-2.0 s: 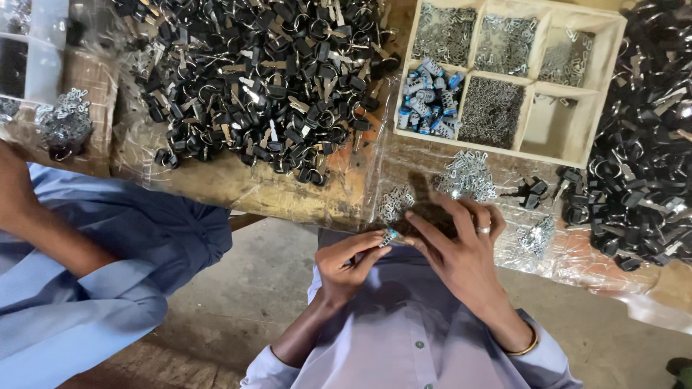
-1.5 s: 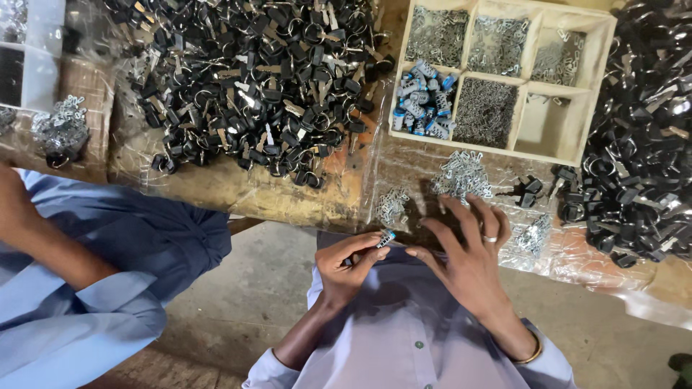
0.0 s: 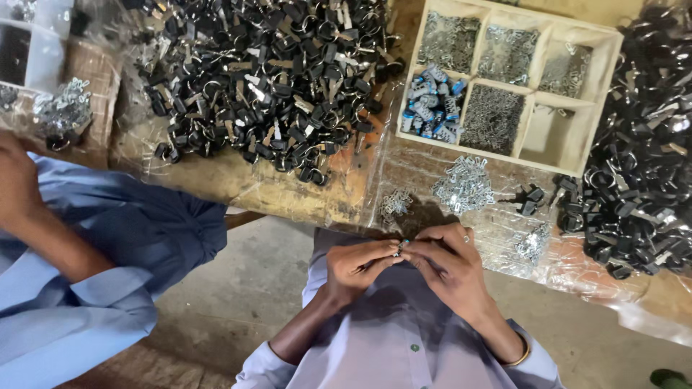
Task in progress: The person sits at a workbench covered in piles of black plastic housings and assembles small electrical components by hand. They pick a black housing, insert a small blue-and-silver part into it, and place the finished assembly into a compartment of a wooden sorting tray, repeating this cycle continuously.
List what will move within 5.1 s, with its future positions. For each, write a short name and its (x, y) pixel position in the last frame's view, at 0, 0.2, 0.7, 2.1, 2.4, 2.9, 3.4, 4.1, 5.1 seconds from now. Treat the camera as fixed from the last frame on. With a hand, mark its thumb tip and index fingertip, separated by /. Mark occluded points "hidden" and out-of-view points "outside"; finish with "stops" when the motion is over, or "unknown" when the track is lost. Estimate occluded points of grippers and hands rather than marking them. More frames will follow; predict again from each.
blue-and-silver lock cylinder: (401, 247) (397, 255) (390, 244) (421, 248) (421, 248) (429, 252) (429, 251) (422, 245) (425, 244)
left hand: (394, 259)/(394, 244) (394, 260)/(397, 246) (380, 251)/(379, 241) (410, 257)/(411, 244) (410, 256)/(410, 245) (415, 260)/(420, 253) (419, 261)/(417, 248) (415, 256)/(413, 238) (416, 254)/(417, 236)
right hand: (410, 257)/(410, 244) (409, 263)/(408, 247) (423, 263)/(410, 248) (481, 274)/(494, 255) (458, 285)/(460, 275) (434, 271)/(441, 258) (480, 282)/(499, 257) (485, 279)/(509, 256) (455, 269)/(455, 255)

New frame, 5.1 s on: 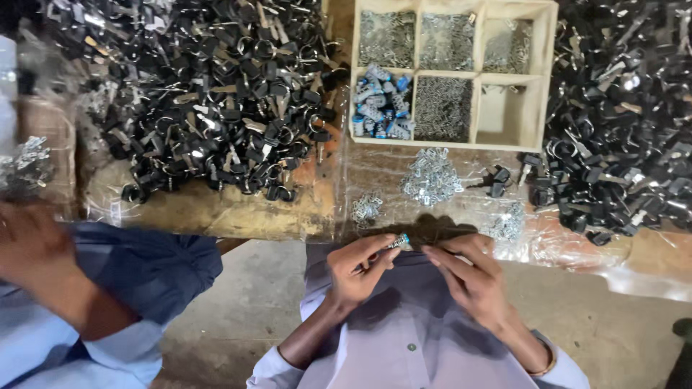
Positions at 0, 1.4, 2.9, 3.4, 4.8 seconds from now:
blue-and-silver lock cylinder: (399, 241) (414, 254) hidden hidden hidden
black-headed keys on a ring: (496, 180) (479, 252) hidden hidden hidden
black-headed keys on a ring: hidden hidden hidden (620, 196) (506, 175)
left hand: (393, 252)/(390, 235) (406, 260)/(410, 247) (412, 156)/(410, 156) (407, 139)/(394, 115) (425, 119)/(431, 94)
right hand: (432, 262)/(429, 248) (473, 261)/(478, 245) (584, 201)/(599, 192) (585, 185)/(606, 199) (478, 173)/(481, 164)

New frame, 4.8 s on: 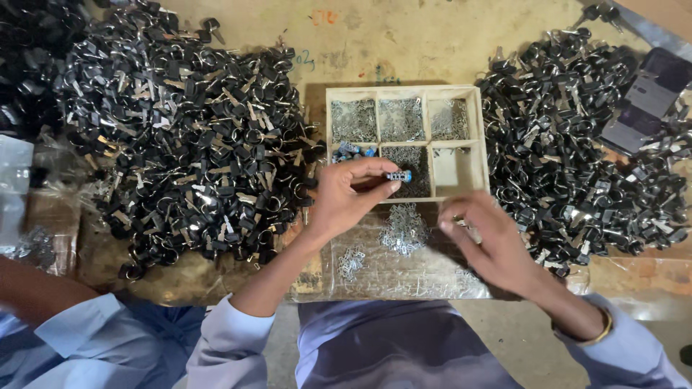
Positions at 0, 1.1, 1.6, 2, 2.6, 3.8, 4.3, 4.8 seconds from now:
blue-and-silver lock cylinder: (399, 176) (394, 160) (395, 163) (391, 168) (391, 170) (397, 164) (400, 167) (394, 170)
left hand: (395, 186)/(398, 167) (391, 171)/(388, 157) (391, 172)/(387, 158) (390, 174)/(384, 160) (390, 175)/(384, 162) (389, 173)/(388, 158) (389, 172)/(390, 160) (389, 176)/(387, 164)
right hand: (445, 226)/(446, 219) (414, 153)/(419, 146) (409, 160)/(404, 154) (403, 169)/(395, 161) (403, 171)/(395, 163) (412, 158)/(413, 150) (417, 158)/(415, 146) (406, 169)/(396, 160)

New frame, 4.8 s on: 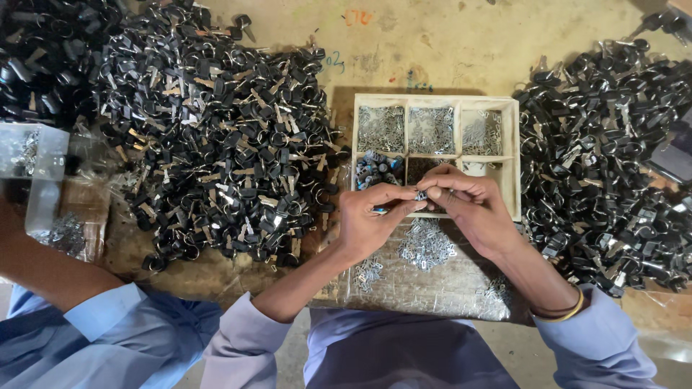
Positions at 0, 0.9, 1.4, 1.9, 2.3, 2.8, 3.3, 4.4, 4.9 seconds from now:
blue-and-silver lock cylinder: (421, 196) (427, 190) (428, 191) (423, 193) (428, 195) (422, 196) (424, 195) (393, 326) (395, 313)
left hand: (415, 202)/(413, 190) (414, 201)/(414, 191) (414, 200)/(415, 190) (415, 203)/(415, 192) (416, 205)/(415, 194) (413, 203)/(413, 192) (416, 204)/(413, 195) (390, 334)/(384, 321) (389, 324)/(387, 311)
right hand: (434, 196)/(423, 186) (443, 195)/(436, 178) (440, 188)/(435, 177) (437, 202)/(432, 189) (442, 189)/(433, 186) (435, 198)/(429, 187) (479, 215)/(472, 202) (465, 350)/(457, 336) (421, 321)/(416, 313)

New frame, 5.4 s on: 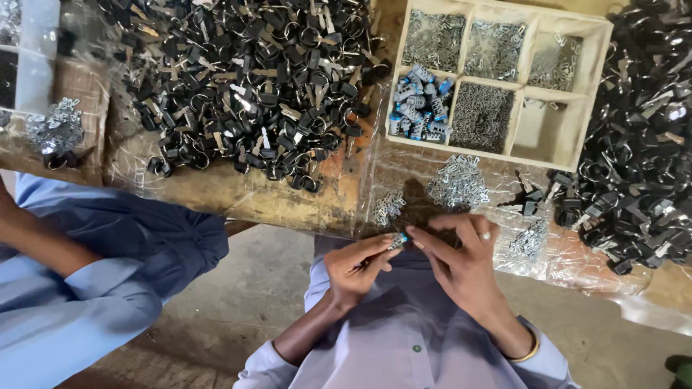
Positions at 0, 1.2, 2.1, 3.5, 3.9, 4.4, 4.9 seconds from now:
blue-and-silver lock cylinder: (398, 241) (416, 250) (412, 245) (422, 250) (430, 253) (421, 252) (413, 246)
left hand: (388, 252)/(387, 238) (407, 257)/(407, 246) (405, 255)/(404, 243) (413, 260)/(412, 248) (418, 263)/(419, 255) (411, 263)/(410, 250) (406, 257)/(403, 244)
right hand: (419, 245)/(410, 228) (426, 262)/(425, 247) (437, 274)/(439, 269) (460, 272)/(465, 268) (433, 270)/(443, 256) (478, 279)/(488, 258) (466, 284)/(479, 257)

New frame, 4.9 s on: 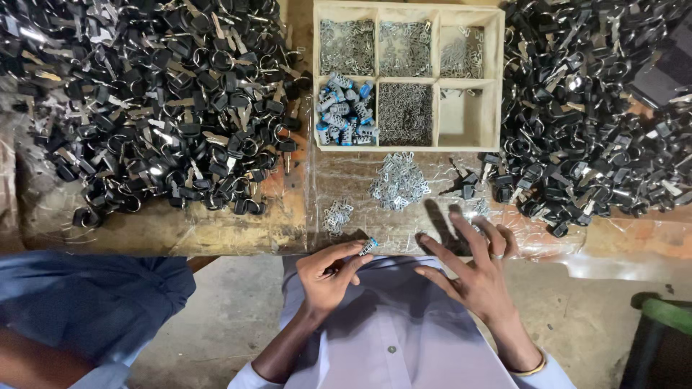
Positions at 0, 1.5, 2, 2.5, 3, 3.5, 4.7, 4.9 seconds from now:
right hand: (423, 272)/(429, 245) (408, 248)/(409, 238) (433, 270)/(441, 251) (396, 260)/(390, 252) (385, 256)/(390, 237) (381, 267)/(380, 254) (395, 261)/(393, 250) (389, 256)/(369, 236)

